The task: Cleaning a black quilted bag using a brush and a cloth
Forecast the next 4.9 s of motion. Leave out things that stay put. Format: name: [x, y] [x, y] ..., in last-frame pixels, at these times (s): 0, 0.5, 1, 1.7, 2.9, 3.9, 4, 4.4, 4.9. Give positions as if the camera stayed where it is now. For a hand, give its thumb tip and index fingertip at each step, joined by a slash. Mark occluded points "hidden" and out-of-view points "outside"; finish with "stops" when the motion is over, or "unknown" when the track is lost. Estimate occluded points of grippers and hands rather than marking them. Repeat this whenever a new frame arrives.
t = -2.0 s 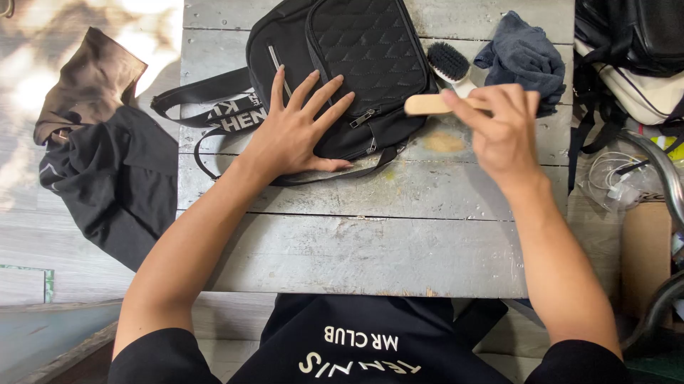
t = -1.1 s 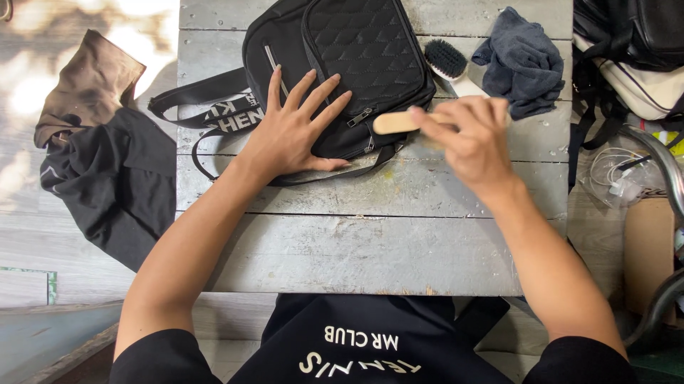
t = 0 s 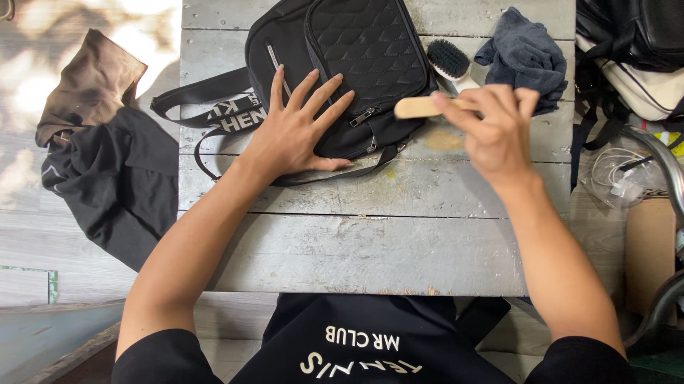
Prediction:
black quilted bag: [340, 76] [340, 75] [341, 70] [341, 75] [358, 85] [352, 96] stops
wooden-handled brush: [434, 106] [439, 96] [417, 126] [433, 106] [386, 151] [383, 160] [383, 159] [402, 141] [380, 167]
left hand: [353, 168]/[353, 93] [328, 115]/[301, 45] [275, 47]/[250, 21] [279, 124]/[237, 127] [335, 79]/[340, 37] [358, 123]/[369, 93] stops
right hand: [458, 97]/[436, 95] [465, 99]/[457, 88] [421, 138]/[434, 138] [441, 118]/[443, 114] [399, 158]/[382, 146] [397, 166]/[378, 155] [400, 157]/[380, 151] [411, 150]/[400, 136] [393, 180]/[378, 164]

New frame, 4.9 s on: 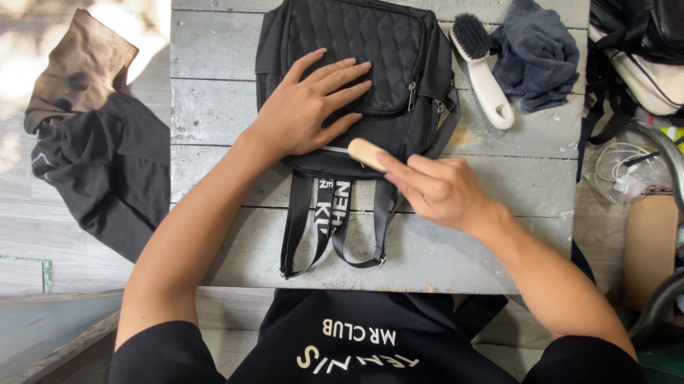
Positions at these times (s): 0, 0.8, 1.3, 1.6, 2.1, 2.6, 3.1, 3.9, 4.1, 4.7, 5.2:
wooden-handled brush: [382, 161] [388, 146] [395, 143] [403, 138] [379, 164] [400, 141] [390, 149] [380, 159] [409, 130] [376, 159] [405, 134]
right hand: [394, 175]/[379, 158] [411, 150]/[385, 144] [407, 152]/[400, 135] [411, 151]/[395, 137] [393, 177]/[379, 158] [423, 145]/[392, 131] [402, 156]/[386, 144] [392, 170]/[380, 151] [421, 142]/[412, 121] [385, 170]/[377, 151] [415, 145]/[409, 125]

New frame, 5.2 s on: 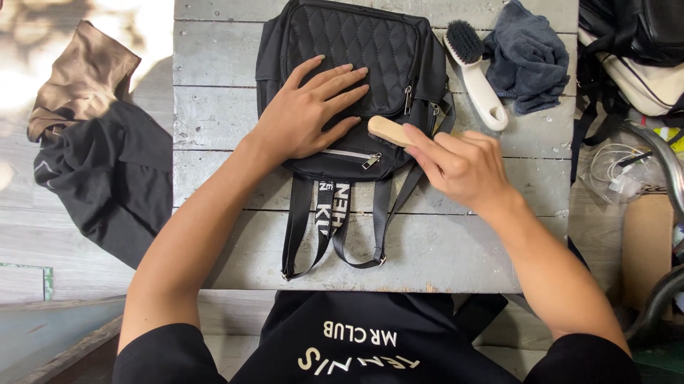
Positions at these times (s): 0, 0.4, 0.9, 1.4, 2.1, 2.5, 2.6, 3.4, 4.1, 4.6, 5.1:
wooden-handled brush: [402, 137] [398, 139] [381, 160] [395, 145] [428, 120] [423, 123] [422, 123] [408, 134] [386, 157] [381, 160] [375, 168]
left hand: [358, 119]/[367, 88] [357, 118]/[366, 86] [358, 118]/[368, 86] [357, 119]/[367, 86] [369, 160]/[356, 150] [369, 159]/[355, 156] [369, 156]/[353, 155] [358, 151]/[345, 152] [347, 96]/[348, 60] stops
right hand: [412, 147]/[406, 127] [404, 152]/[400, 130] [391, 172]/[381, 152] [404, 160]/[398, 137] [447, 138]/[437, 118] [437, 135]/[427, 118] [438, 135]/[429, 119] [424, 146]/[414, 129] [397, 171]/[388, 148] [393, 170]/[385, 150] [386, 181]/[378, 164]

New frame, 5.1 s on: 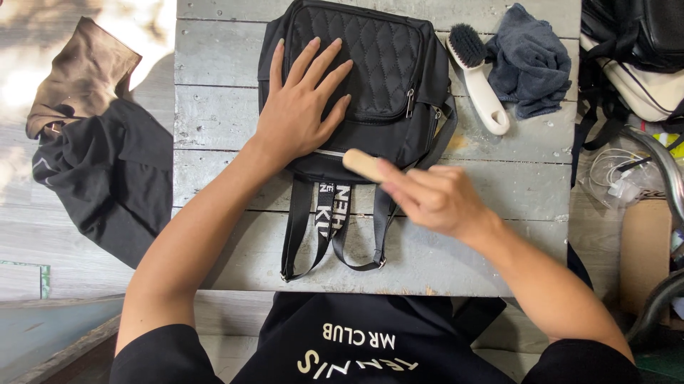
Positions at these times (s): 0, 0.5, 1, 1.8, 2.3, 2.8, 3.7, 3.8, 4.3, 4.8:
black quilted bag: [353, 92] [353, 91] [353, 92] [354, 91] [354, 91] [347, 94] [327, 131] stops
wooden-handled brush: [376, 172] [386, 161] [385, 162] [390, 158] [434, 114] [441, 108] [392, 158] [407, 134] [370, 178] [389, 136]
left hand: [349, 99]/[351, 64] [349, 98]/[351, 63] [349, 99]/[351, 64] [349, 99]/[351, 64] [364, 107]/[349, 65] [361, 118]/[335, 106] [345, 101]/[324, 111] [342, 100]/[325, 111] [345, 136]/[327, 121] [341, 130]/[328, 120]
right hand: [387, 184]/[379, 167] [398, 173]/[389, 152] [396, 174]/[388, 153] [403, 164]/[394, 150] [450, 130]/[450, 116] [459, 126]/[451, 111] [407, 174]/[392, 150] [414, 155]/[403, 128] [380, 193]/[364, 171] [403, 155]/[390, 135]

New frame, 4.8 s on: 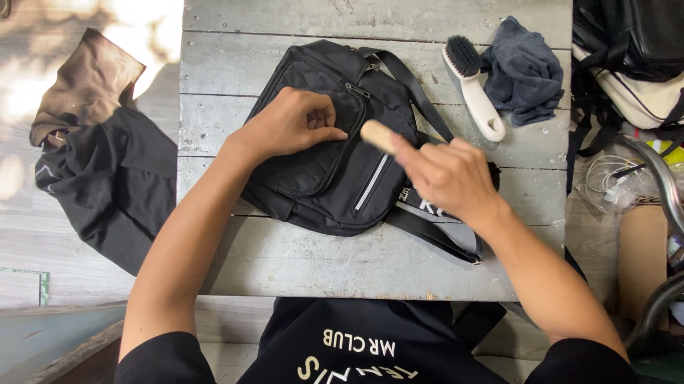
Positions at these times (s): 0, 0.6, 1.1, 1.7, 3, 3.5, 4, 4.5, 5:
black quilted bag: [327, 139] [327, 138] [328, 137] [327, 137] [326, 137] [327, 136] [327, 137] [312, 135] [246, 126]
wooden-handled brush: [390, 143] [402, 122] [366, 192] [374, 168] [376, 168] [357, 198] [381, 159] [410, 136] [432, 116]
left hand: [343, 137]/[330, 128] [341, 134]/[330, 127] [341, 135]/[330, 128] [339, 135]/[330, 127] [343, 135]/[330, 128] [341, 135]/[330, 128] [346, 134]/[342, 90] [344, 140]/[338, 82] [274, 103]/[228, 65]
right hand: [403, 161]/[391, 142] [410, 143]/[399, 120] [377, 203]/[361, 185] [389, 185]/[372, 165] [384, 189]/[369, 168] [377, 199]/[361, 186] [390, 180]/[377, 162] [427, 152]/[421, 134] [446, 136]/[446, 116]

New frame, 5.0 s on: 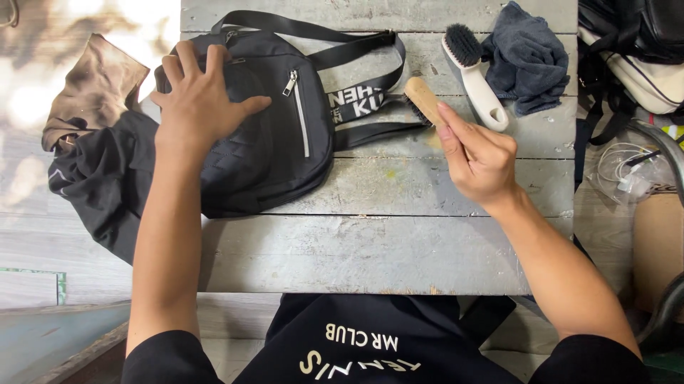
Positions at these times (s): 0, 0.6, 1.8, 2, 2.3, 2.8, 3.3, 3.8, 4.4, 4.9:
black quilted bag: [244, 125] [296, 147] [296, 148] [295, 149] [295, 148] [297, 159] [305, 168] stops
wooden-handled brush: [430, 108] [382, 154] [366, 173] [384, 146] [384, 144] [386, 162] [388, 168] [391, 128] [388, 146] [389, 164]
left hand: [271, 100]/[224, 64] [320, 107]/[261, 74] [326, 96]/[309, 105] [311, 81]/[297, 73] [323, 87]/[309, 51] [334, 112]/[331, 72] [345, 129]/[342, 110] [350, 131]/[343, 121] [346, 122]/[336, 116] [344, 112]/[336, 108]
right hand: [444, 128]/[444, 108] [398, 164]/[388, 149] [384, 180]/[365, 168] [396, 164]/[378, 150] [398, 162]/[380, 148] [403, 173]/[385, 161] [405, 168]/[389, 159] [405, 143]/[389, 131] [402, 167]/[385, 155] [405, 174]/[389, 161]

